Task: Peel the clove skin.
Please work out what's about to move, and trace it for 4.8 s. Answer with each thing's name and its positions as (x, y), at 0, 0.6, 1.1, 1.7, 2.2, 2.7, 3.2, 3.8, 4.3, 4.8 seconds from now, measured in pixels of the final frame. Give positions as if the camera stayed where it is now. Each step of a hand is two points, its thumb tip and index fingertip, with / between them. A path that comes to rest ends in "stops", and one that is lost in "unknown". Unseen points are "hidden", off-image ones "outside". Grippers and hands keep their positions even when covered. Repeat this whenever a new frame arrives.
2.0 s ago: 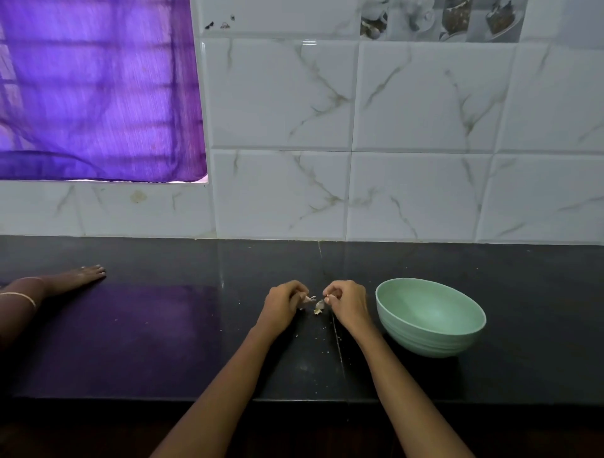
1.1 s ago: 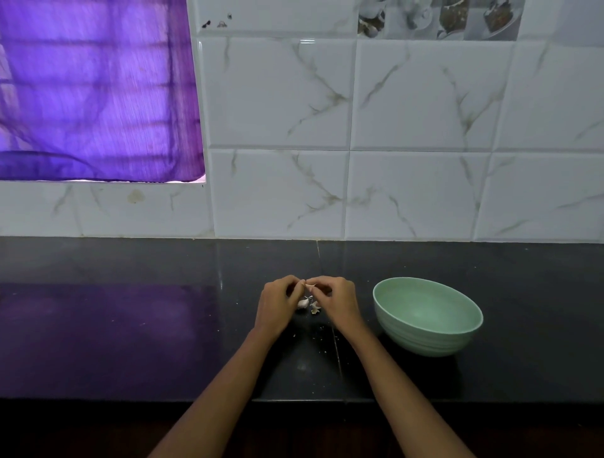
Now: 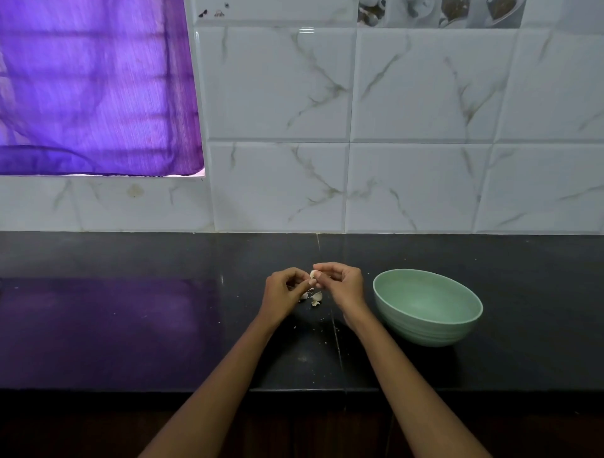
small pale garlic clove: (313, 275) (317, 266) (308, 281) (302, 259) (306, 264) (307, 271) (305, 268) (305, 273) (307, 275) (308, 279)
left hand: (313, 280)/(312, 281) (283, 287)/(289, 278) (305, 283)/(306, 271) (301, 264)/(302, 261) (303, 267)/(306, 259) (302, 275)/(309, 271) (302, 274)/(305, 269) (307, 275)/(308, 276) (309, 281)/(316, 281) (308, 283)/(315, 285)
right hand: (314, 275)/(313, 269) (322, 260)/(317, 261) (309, 283)/(307, 280) (304, 254)/(300, 262) (310, 263)/(304, 270) (310, 271)/(308, 279) (324, 273)/(333, 284) (308, 271)/(304, 271) (309, 271)/(306, 271) (310, 276)/(309, 277)

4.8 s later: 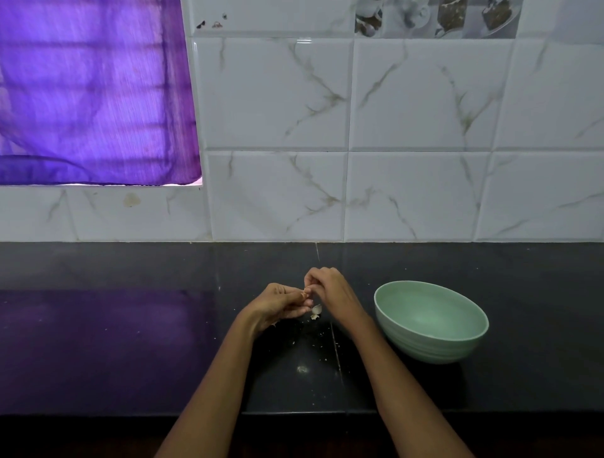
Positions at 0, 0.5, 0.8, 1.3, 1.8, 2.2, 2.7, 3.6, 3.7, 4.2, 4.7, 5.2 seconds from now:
small pale garlic clove: (307, 292) (288, 275) (296, 276) (304, 279) (304, 278) (305, 275) (302, 275) (300, 276) (300, 275) (285, 270) (301, 282) (307, 286)
left hand: (307, 296)/(315, 298) (290, 280)/(298, 279) (297, 282)/(302, 277) (303, 287)/(306, 277) (304, 284)/(307, 275) (306, 282)/(307, 276) (298, 275)/(305, 276) (298, 277)/(306, 277) (296, 275)/(305, 275) (284, 269)/(293, 269) (301, 278)/(308, 280) (305, 286)/(311, 287)
right hand: (309, 289)/(308, 290) (310, 297)/(303, 299) (319, 270)/(321, 280) (303, 279)/(304, 284) (310, 279)/(304, 280) (308, 274)/(309, 270) (302, 273)/(303, 272) (303, 283)/(302, 283) (302, 283)/(301, 283) (309, 271)/(309, 271) (305, 275)/(300, 275) (309, 279)/(306, 284)

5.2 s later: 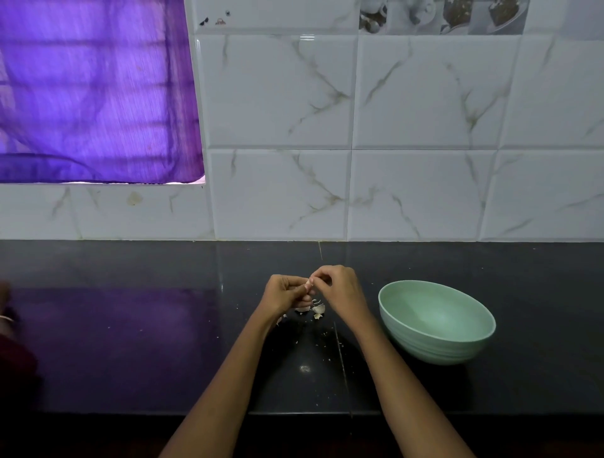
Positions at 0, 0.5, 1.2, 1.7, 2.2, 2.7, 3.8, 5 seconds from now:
small pale garlic clove: (310, 284) (307, 288) (305, 276) (308, 279) (283, 268) (288, 270) (306, 276) (283, 272)
left hand: (308, 285)/(314, 285) (302, 289)/(310, 295) (304, 279)/(306, 277) (307, 280)/(314, 282) (283, 267)/(289, 265) (285, 271)/(298, 266) (302, 278)/(309, 274) (282, 278)/(289, 270)
right hand: (313, 278)/(309, 282) (309, 284)/(315, 282) (310, 280)/(302, 265) (312, 278)/(310, 280) (305, 289)/(303, 292) (315, 281)/(315, 270) (304, 277)/(308, 278) (312, 280)/(311, 282)

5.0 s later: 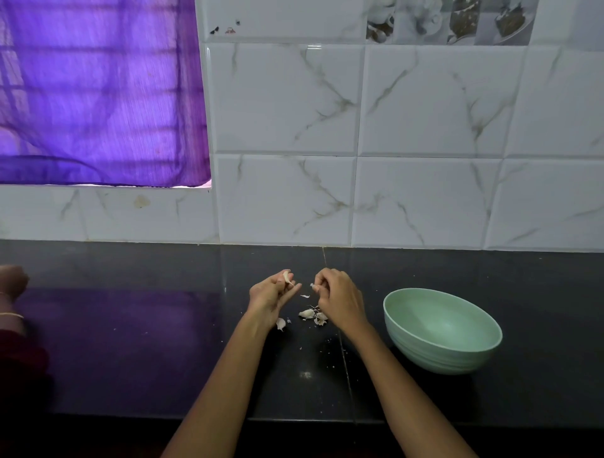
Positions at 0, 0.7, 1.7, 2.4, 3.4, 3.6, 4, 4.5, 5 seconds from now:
small pale garlic clove: (288, 278) (304, 282) (311, 283) (309, 281) (309, 286) (311, 286) (305, 280) (308, 282) (304, 285)
left hand: (287, 283)/(294, 275) (302, 283)/(308, 280) (312, 292)/(312, 280) (308, 288)/(312, 280) (312, 295)/(311, 284) (314, 294)/(313, 284) (307, 284)/(310, 277) (308, 288)/(312, 282) (305, 287)/(307, 283)
right hand: (317, 286)/(316, 289) (305, 282)/(308, 285) (317, 284)/(312, 287) (309, 282)/(306, 278) (314, 287)/(309, 282) (315, 287)/(311, 283) (319, 274)/(313, 271) (309, 280)/(310, 281) (302, 291)/(304, 288)

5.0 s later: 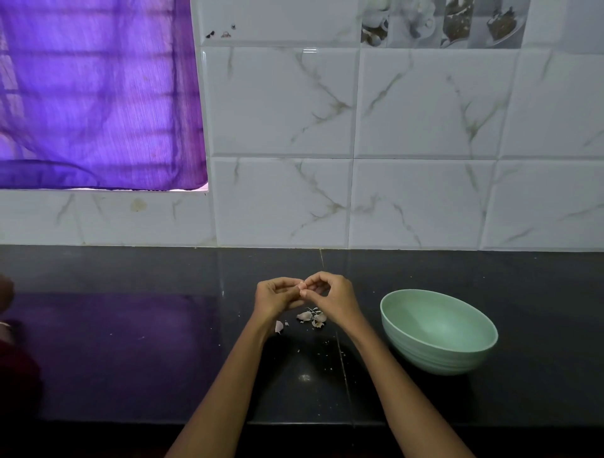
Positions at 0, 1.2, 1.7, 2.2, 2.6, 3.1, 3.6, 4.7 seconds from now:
small pale garlic clove: (301, 287) (304, 289) (301, 293) (300, 289) (300, 288) (303, 288) (296, 285) (310, 278)
right hand: (300, 293)/(302, 290) (307, 289)/(304, 279) (307, 291)/(302, 290) (312, 290)/(308, 292) (303, 290)/(302, 285) (307, 288)/(305, 287) (321, 279)/(315, 280) (314, 281)/(310, 282)

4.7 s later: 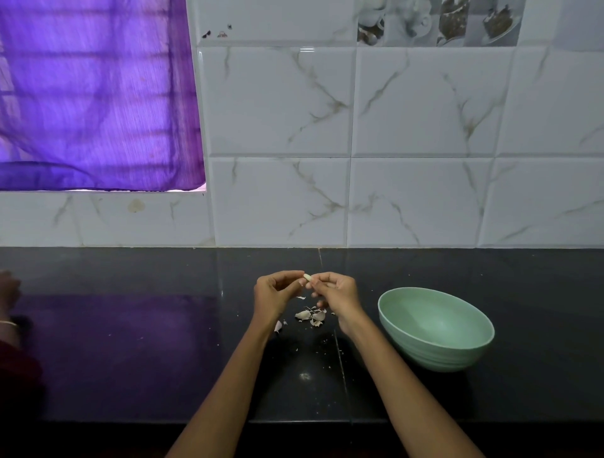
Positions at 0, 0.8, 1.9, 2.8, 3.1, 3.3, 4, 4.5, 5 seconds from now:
small pale garlic clove: (308, 278) (304, 282) (308, 285) (308, 285) (309, 285) (305, 285) (305, 292) (305, 280) (309, 279)
left hand: (303, 282)/(305, 275) (299, 285)/(303, 275) (307, 295)/(307, 286) (309, 292)/(307, 287) (307, 293)/(308, 286) (303, 293)/(303, 287) (302, 295)/(306, 302) (304, 285)/(309, 283) (308, 286)/(312, 281)
right hand: (312, 280)/(308, 281) (303, 282)/(305, 281) (308, 286)/(306, 293) (307, 288)/(306, 293) (312, 287)/(308, 291) (315, 283)/(314, 276) (311, 290)/(305, 296) (317, 283)/(310, 269) (312, 280)/(316, 274)

